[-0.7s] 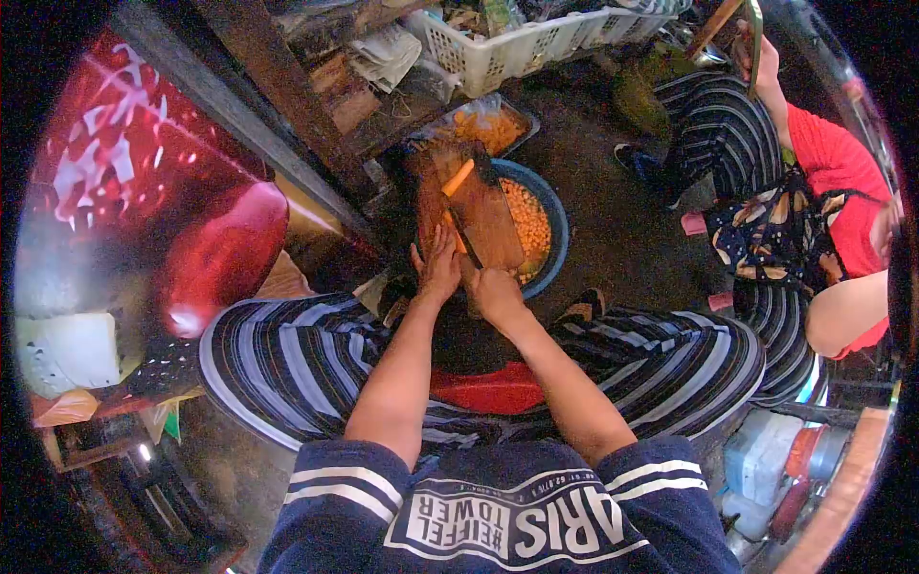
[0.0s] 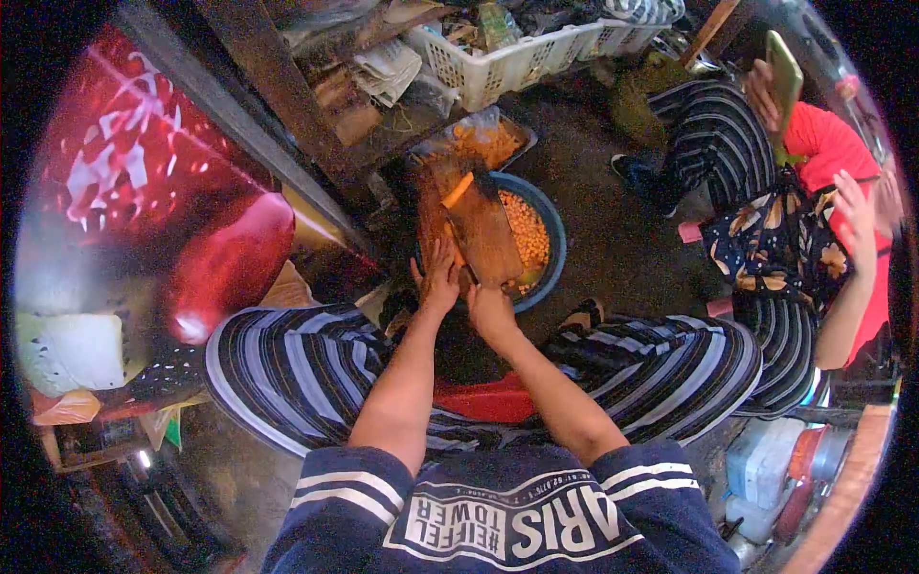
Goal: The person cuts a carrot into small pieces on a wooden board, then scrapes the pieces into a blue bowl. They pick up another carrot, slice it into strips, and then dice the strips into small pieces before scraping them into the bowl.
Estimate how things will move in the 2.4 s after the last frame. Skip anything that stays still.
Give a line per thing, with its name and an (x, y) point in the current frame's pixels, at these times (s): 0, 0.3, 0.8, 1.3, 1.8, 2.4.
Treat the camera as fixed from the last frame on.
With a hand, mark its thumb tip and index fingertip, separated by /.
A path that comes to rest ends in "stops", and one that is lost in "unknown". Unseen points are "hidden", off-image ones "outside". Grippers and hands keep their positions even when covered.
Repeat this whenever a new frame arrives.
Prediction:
dark-bladed kitchen knife: (461, 251) (464, 248) (460, 250) (458, 257) (496, 219) (500, 223)
carrot piece sliced into strips: (451, 241) (454, 245) (453, 245) (455, 243) (460, 239) (479, 248)
left hand: (454, 267)/(450, 238) (454, 268)/(448, 242) (452, 272)/(450, 244) (452, 269)/(449, 244) (470, 255)/(452, 224) (477, 268)/(470, 232)
right hand: (474, 284)/(483, 293) (473, 284)/(484, 296) (468, 284)/(477, 289) (468, 287)/(478, 291) (508, 261)/(515, 267) (513, 266)/(522, 275)

